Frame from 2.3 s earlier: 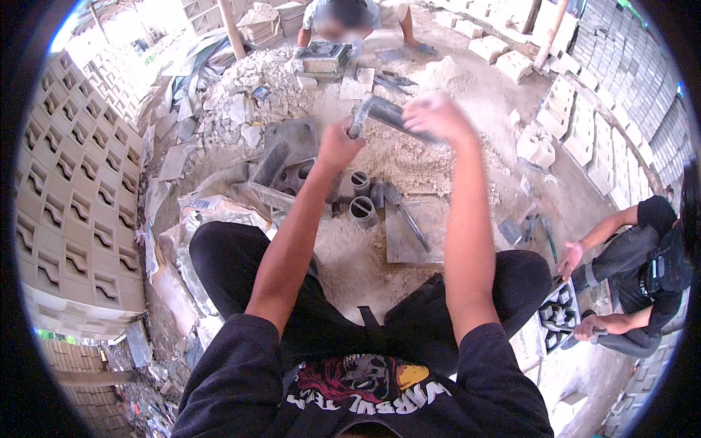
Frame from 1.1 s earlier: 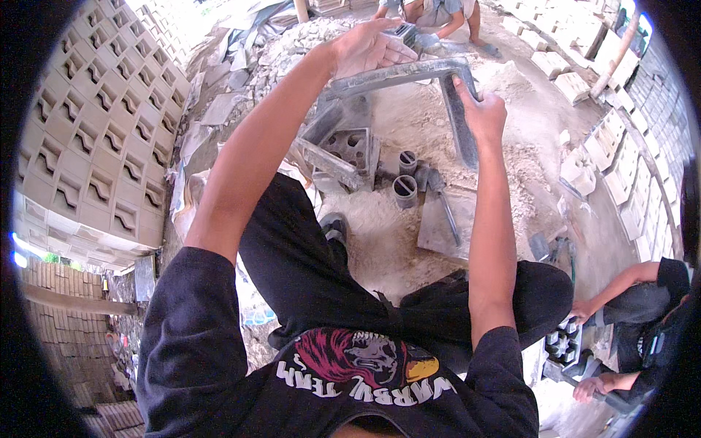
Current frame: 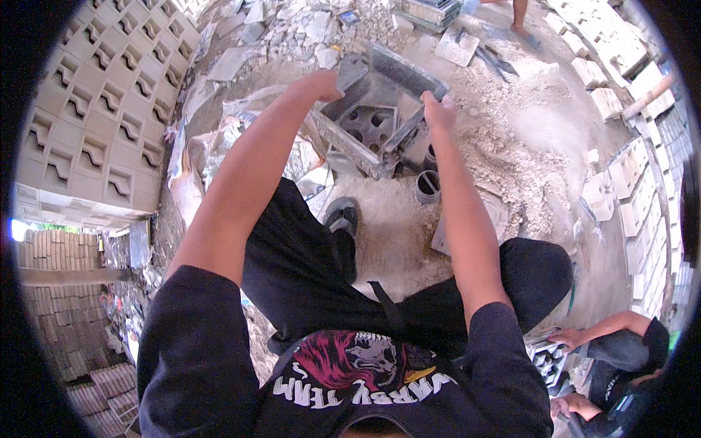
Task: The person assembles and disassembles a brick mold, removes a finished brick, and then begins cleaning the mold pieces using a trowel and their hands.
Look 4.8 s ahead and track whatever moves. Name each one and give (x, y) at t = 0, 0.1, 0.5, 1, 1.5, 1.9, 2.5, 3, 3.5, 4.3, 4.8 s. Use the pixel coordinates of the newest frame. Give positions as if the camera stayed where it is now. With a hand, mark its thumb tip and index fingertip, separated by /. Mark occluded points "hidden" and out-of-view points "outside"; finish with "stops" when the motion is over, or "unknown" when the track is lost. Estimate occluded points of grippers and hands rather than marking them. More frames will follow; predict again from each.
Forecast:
L-shaped metal mold half: (429, 90) (416, 92) (410, 100) (411, 109) (411, 109) (409, 109) (421, 110) (405, 106) (411, 105) stops
L-shaped metal mold half: (326, 109) (317, 119) (318, 115) (317, 121) (322, 117) (323, 115) (333, 117) (311, 112) (319, 110) (319, 110) (326, 108)
left hand: (342, 100)/(332, 84) (335, 113)/(325, 94) (351, 141)/(330, 119) (359, 157)/(328, 135) (363, 154)/(333, 133) (380, 146)/(355, 136) (348, 110)/(329, 107) (322, 116)/(317, 124) (328, 122)/(309, 120) (324, 130)/(315, 131) (345, 130)/(331, 134)
right hand: (423, 94)/(427, 98) (412, 93)/(415, 96) (411, 104)/(412, 110) (406, 113)/(408, 120) (402, 110)/(411, 118) (412, 113)/(409, 127) (407, 122)/(416, 133) (391, 122)/(401, 129) (384, 120)/(401, 135) (378, 121)/(388, 136) (386, 123)/(397, 138)

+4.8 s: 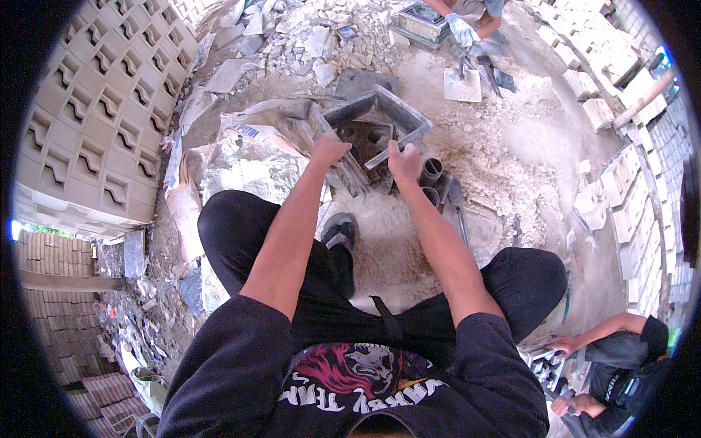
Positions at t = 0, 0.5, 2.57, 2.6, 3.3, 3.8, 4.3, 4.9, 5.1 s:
L-shaped metal mold half: (414, 124) (408, 106) (421, 138) stops
L-shaped metal mold half: (328, 120) (334, 120) (364, 131) (364, 131) (367, 131) (365, 134) (374, 123) stops
metal-handled hammer: (458, 210) (458, 210) (465, 208) (468, 209) (439, 141) (389, 133) stops
left hand: (346, 143)/(331, 147) (346, 137)/(335, 143) (447, 214)/(450, 200) (445, 212)/(447, 199) (399, 123)/(393, 125) (369, 132)/(364, 134) (437, 177)/(432, 175) (439, 237)/(425, 221) (440, 236)/(429, 223)
right hand: (387, 137)/(397, 153) (386, 136)/(398, 145) (464, 225)/(469, 228) (467, 223)/(473, 226) (426, 160)/(430, 167) (383, 150)/(386, 154) (461, 208)/(474, 211) (478, 236)/(492, 251) (479, 238)/(491, 254)

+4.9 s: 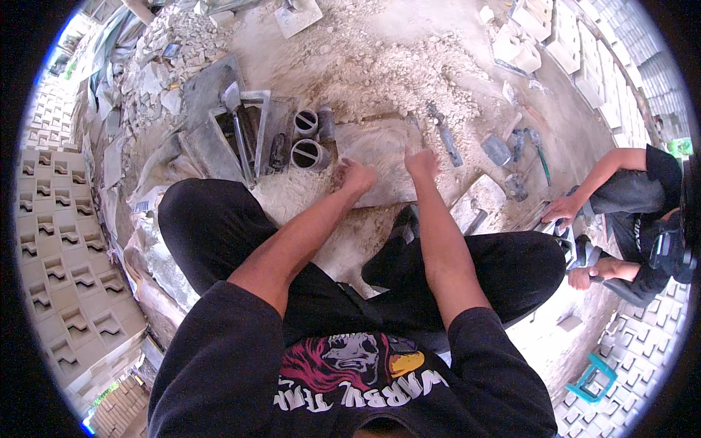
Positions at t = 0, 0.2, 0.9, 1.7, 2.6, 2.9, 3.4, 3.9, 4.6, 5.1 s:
square flat board: (380, 161) (379, 162) (401, 90) (337, 266) (381, 236) (405, 167) (383, 217) (351, 193) (409, 207) (397, 182)
left hand: (368, 169)/(346, 161) (366, 168)/(349, 162) (345, 83)/(356, 92) (299, 239)/(300, 244) (335, 207)/(337, 212) (351, 165)/(350, 166) (334, 211)/(333, 222) (304, 198)/(303, 197) (342, 161)/(317, 128) (355, 151)/(332, 136)
right hand: (403, 147)/(430, 152) (407, 148)/(432, 155) (448, 76)/(458, 88) (384, 278)/(380, 288) (421, 250)/(414, 254) (449, 179)/(444, 187) (430, 221)/(432, 235) (402, 196)/(407, 209) (455, 212)/(458, 224) (433, 202)/(437, 212)

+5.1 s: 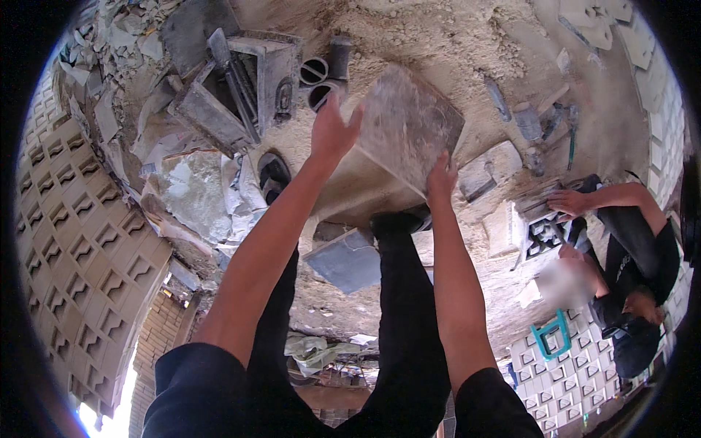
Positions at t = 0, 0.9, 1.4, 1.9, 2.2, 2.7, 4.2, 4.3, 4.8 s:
square flat board: (407, 128) (417, 168) (431, 83) (373, 223) (438, 245) hidden hidden hidden hidden
left hand: (364, 107)/(337, 84) (375, 180)/(356, 178) (378, 93)/(368, 114) (315, 253)/(304, 241) (302, 343)/(277, 259) unknown
right hand: (442, 154)/(445, 158) (454, 181)/(457, 182) (480, 83)/(487, 98) (421, 265)/(420, 245) (405, 340)/(466, 302) unknown

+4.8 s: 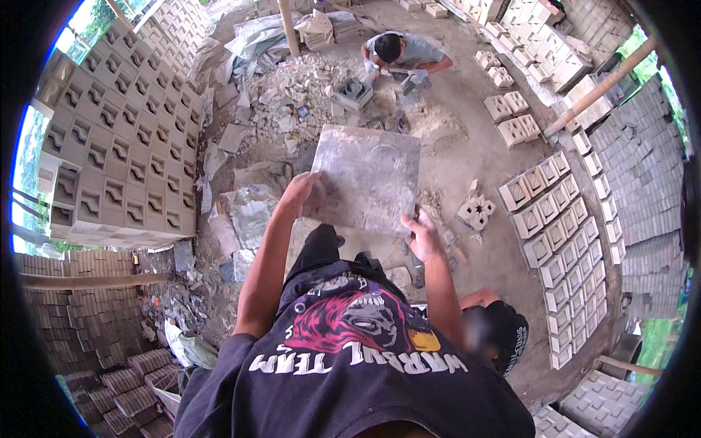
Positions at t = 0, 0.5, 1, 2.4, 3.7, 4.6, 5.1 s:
square flat board: (364, 180) (372, 212) (379, 211) (369, 253) (370, 244) stops
metal trowel: (402, 240) (402, 240) (402, 240) (402, 240) (403, 249) (396, 255) (406, 238)
left hand: (317, 173)/(320, 182) (334, 206)/(333, 216) (334, 209)/(335, 216) (350, 243)/(347, 247) (372, 238)/(376, 224) stops
right hand: (404, 215)/(401, 204) (411, 223)/(421, 235) (411, 217)/(419, 224) (388, 265)/(387, 273) (400, 266)/(405, 266) (395, 271)/(400, 272) (408, 248)/(413, 251)

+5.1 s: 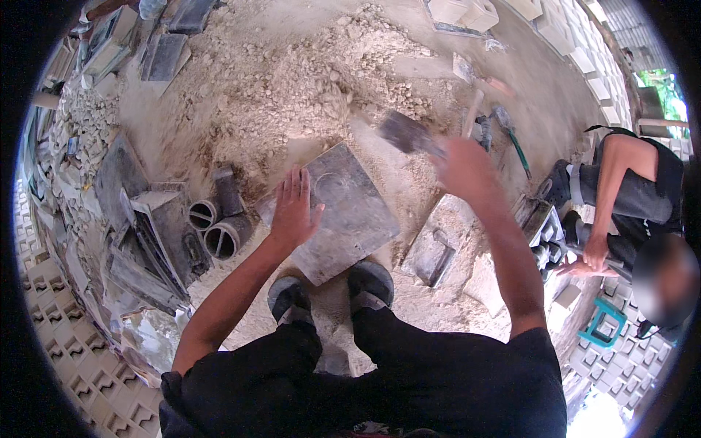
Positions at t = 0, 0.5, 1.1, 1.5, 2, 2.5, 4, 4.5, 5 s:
metal trowel: (414, 138) (437, 140) (428, 95) (420, 43) (373, 30) (336, 76) (353, 87) (358, 98) (355, 103)
right hand: (430, 157)/(441, 153) (458, 160)/(467, 160) (444, 126)/(454, 120) (420, 64)/(434, 62) (379, 76)/(394, 64) (352, 122)/(362, 98) (364, 126)/(378, 111) (364, 138)/(379, 127) (364, 143)/(377, 132)

